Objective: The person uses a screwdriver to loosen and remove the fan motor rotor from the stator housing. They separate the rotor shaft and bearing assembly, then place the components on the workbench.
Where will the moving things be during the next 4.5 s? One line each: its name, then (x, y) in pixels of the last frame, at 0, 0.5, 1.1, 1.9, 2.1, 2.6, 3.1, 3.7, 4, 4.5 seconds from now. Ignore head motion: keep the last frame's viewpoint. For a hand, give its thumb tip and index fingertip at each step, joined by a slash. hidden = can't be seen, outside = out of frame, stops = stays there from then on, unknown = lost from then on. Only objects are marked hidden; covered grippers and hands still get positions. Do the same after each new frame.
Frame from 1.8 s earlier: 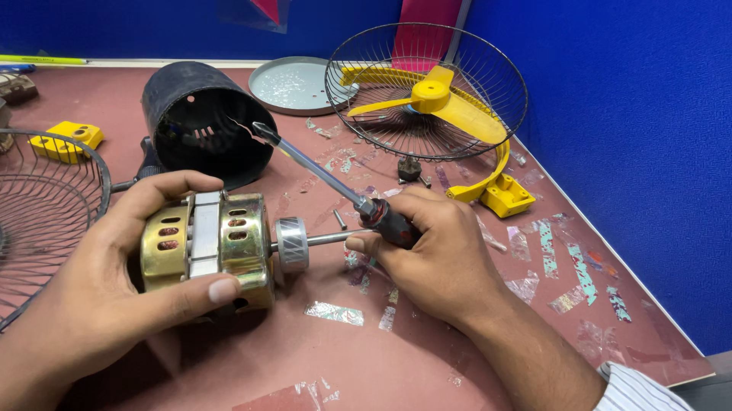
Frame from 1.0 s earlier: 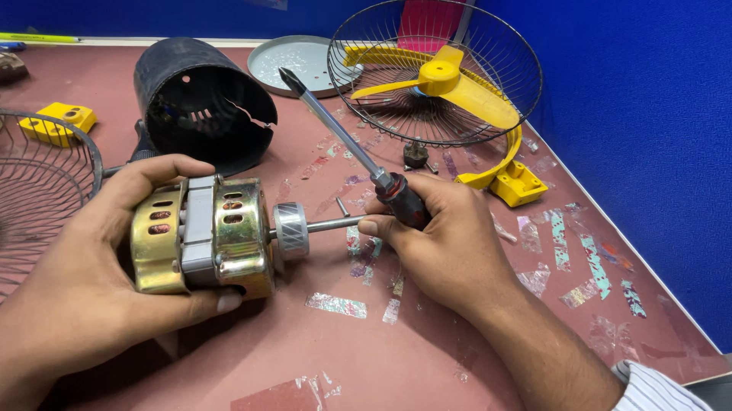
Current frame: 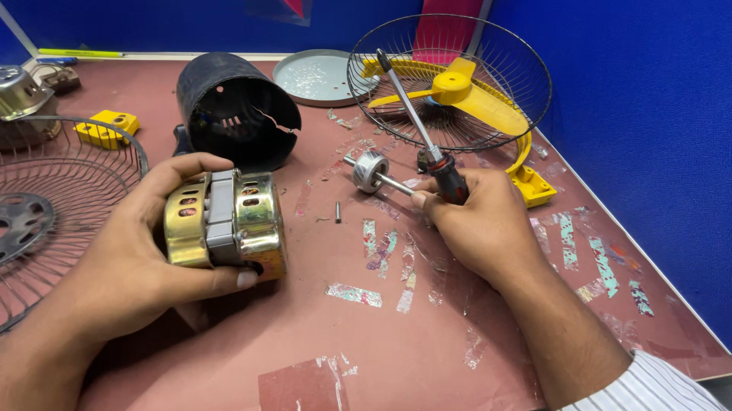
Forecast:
brass motor stator housing: (225, 226) (233, 205) (216, 197) stops
rotor with steel shaft: (369, 171) (373, 153) (349, 161) (372, 208) (320, 165) (315, 165) (327, 174) (349, 178) (367, 193) (381, 171)
screwdriver with black and red handle: (439, 162) (465, 152) (510, 150) (486, 146) (483, 141) (543, 133) (537, 133) (473, 141) (457, 153) (471, 145)
left hand: (244, 284)/(230, 173) (256, 256)/(221, 155) (369, 170)/(376, 165) (412, 236)/(363, 153) (356, 187)/(331, 126) (263, 147)/(351, 157) (294, 157)/(363, 159) (380, 211)/(348, 147) (392, 229)/(373, 154) (290, 221)/(178, 131)
right hand: (414, 199)/(418, 196) (421, 189)/(424, 196) (429, 181)/(421, 177) (426, 201)/(393, 176) (432, 164)/(407, 170) (472, 156)/(444, 153) (478, 148)/(462, 155) (420, 181)/(410, 178) (406, 195)/(384, 192) (410, 182)/(402, 181)

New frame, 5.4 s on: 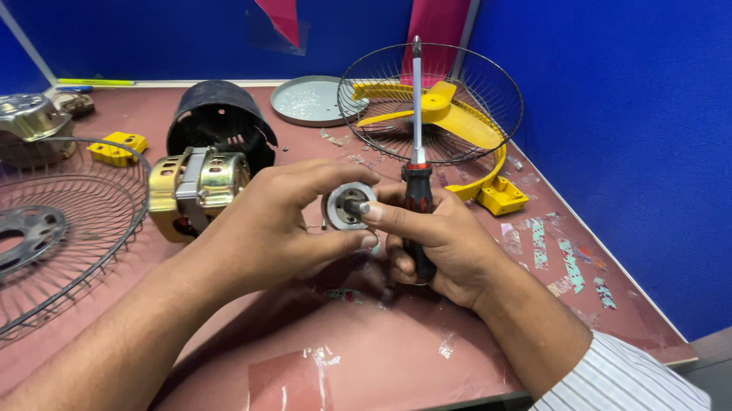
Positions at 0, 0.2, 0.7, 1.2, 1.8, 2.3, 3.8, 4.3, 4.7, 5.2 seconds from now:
rotor with steel shaft: (350, 208) (322, 182) (297, 164) (230, 129) (294, 158) (320, 187) (314, 176) (319, 181) stops
screwdriver with black and red handle: (417, 167) (475, 133) (364, 216) (325, 206) (355, 220) stops
small metal pin: (323, 212) (323, 212) (323, 212) (323, 212) (349, 144) hidden hidden hidden hidden hidden
tiny metal washer: hidden hidden hidden hidden hidden hidden hidden hidden (386, 183) (366, 121)
left hand: (364, 241)/(368, 163) (351, 207)/(338, 153) (334, 177)/(300, 124) (247, 129)/(224, 90) (333, 186)/(277, 102) (353, 217)/(316, 137) (352, 204)/(311, 137) (353, 209)/(318, 145) (355, 212)/(320, 149) (350, 202)/(320, 148)
right hand: (375, 205)/(363, 204) (466, 142)/(439, 150) (374, 244)/(377, 215) (341, 230)/(336, 210) (372, 145)/(357, 140) (352, 175)/(345, 159) (434, 187)/(423, 174) (425, 219)/(417, 208) (401, 183)/(395, 180) (390, 137)/(381, 127)

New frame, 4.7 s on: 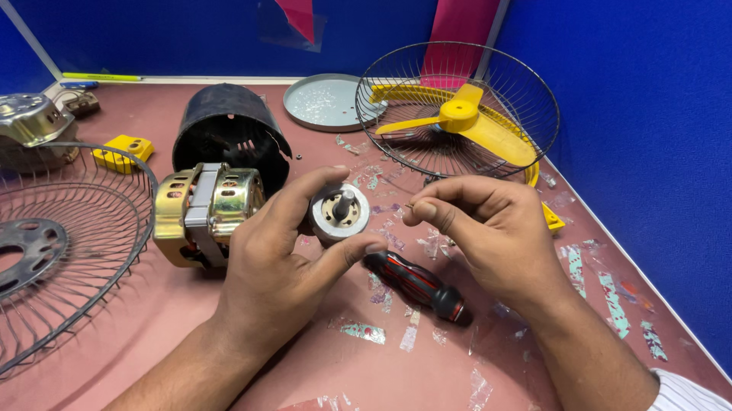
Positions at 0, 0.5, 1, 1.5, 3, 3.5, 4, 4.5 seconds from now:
rotor with steel shaft: (339, 212) (336, 207) (280, 183) (306, 183) (339, 208) (341, 214) (346, 220) (342, 215)
tiny metal washer: (408, 207) (391, 140) (400, 156) hidden (364, 179) (359, 204) stops
left hand: (376, 245)/(337, 173) (370, 234)/(337, 170) (301, 197)/(298, 152) (327, 195)/(314, 148) (369, 237)/(345, 182) (372, 244)/(347, 185) (372, 252)/(353, 191) (368, 246)/(346, 186)
right hand: (425, 208)/(418, 203) (417, 160)/(407, 146) (408, 161)/(404, 153) (371, 195)/(375, 179) (381, 185)/(384, 160) (364, 210)/(369, 193) stops

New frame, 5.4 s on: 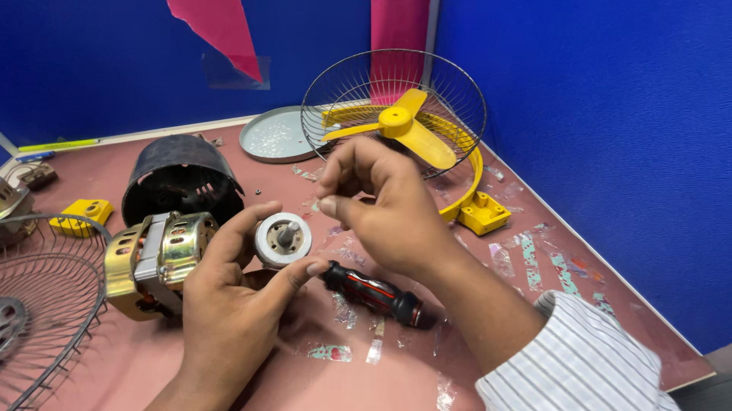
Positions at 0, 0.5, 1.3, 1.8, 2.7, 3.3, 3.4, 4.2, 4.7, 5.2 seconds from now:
rotor with steel shaft: (284, 240) (296, 247) (290, 246) (312, 215) (295, 216) (308, 207) (308, 204) (297, 220) (297, 216) (309, 214)
left hand: (314, 264)/(280, 209) (325, 276)/(292, 217) (314, 274)/(283, 198) (308, 256)/(285, 207) (287, 243)/(277, 215) (303, 241)/(317, 236) (303, 238)/(325, 256) (289, 242)/(319, 250) (294, 238)/(314, 261) (263, 233)/(308, 225)
right hand: (325, 211)/(324, 192) (361, 239)/(349, 230) (303, 227)/(284, 213) (318, 207)/(312, 194) (316, 186)/(299, 199) (318, 188)/(309, 173) (316, 188)/(310, 169) (305, 207)/(299, 176) (294, 227)/(297, 160) (301, 218)/(305, 151)

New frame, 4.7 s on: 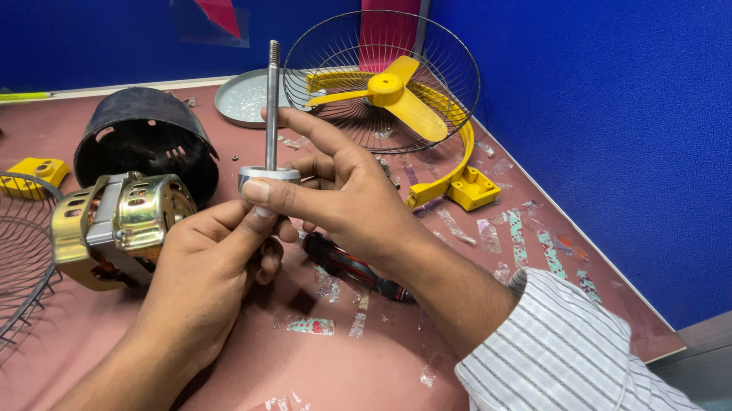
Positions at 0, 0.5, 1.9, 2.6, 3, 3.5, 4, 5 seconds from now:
rotor with steel shaft: (269, 180) (282, 177) (263, 205) (265, 201) (274, 197) (299, 180) (317, 179) (334, 183)
screwdriver with black and red handle: (316, 245) (316, 245) (330, 172) (301, 183) (319, 176) (344, 163) (354, 161) (357, 165)
left hand: (266, 205)/(289, 231) (230, 197)/(282, 190) (236, 187)/(261, 204) (217, 179)/(274, 214) (246, 197)/(278, 219) (276, 214)/(286, 191) (283, 221)/(284, 193) (304, 240)/(309, 200)
right hand: (264, 190)/(270, 117) (272, 180)/(278, 107) (304, 160)/(300, 154) (256, 218)/(278, 178) (272, 202)/(285, 181) (308, 184)/(314, 158) (322, 178)/(323, 157) (343, 179)/(345, 159)

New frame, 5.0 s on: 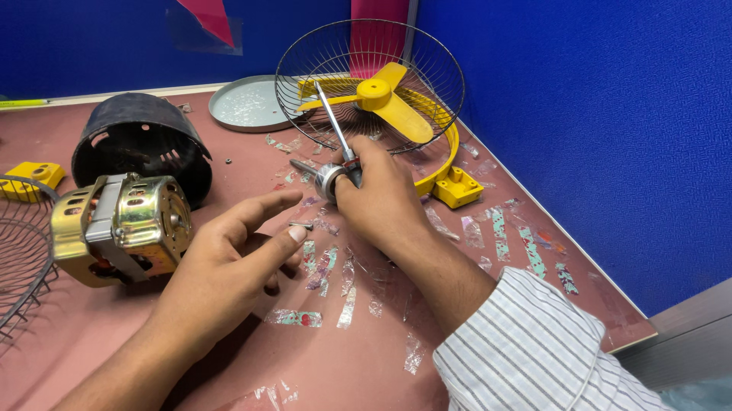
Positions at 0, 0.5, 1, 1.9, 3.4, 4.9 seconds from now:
brass motor stator housing: (120, 228) (120, 228) (120, 228) (161, 221) (187, 209) (195, 217)
rotor with steel shaft: (329, 182) (333, 180) (300, 164) hidden hidden hidden
screwdriver with black and red handle: (351, 163) (348, 159) (327, 154) (277, 164) (253, 175) (265, 172)
left hand: (301, 235)/(305, 198) (299, 246)/(310, 218) (217, 203)/(168, 163) (196, 229)/(119, 176) (238, 240)/(126, 184) (226, 263)/(142, 213)
right hand: (338, 177)/(340, 158) (345, 175)/(351, 144) (304, 172)/(300, 156) (289, 180)/(286, 130) (292, 192)/(282, 170) (304, 189)/(292, 168)

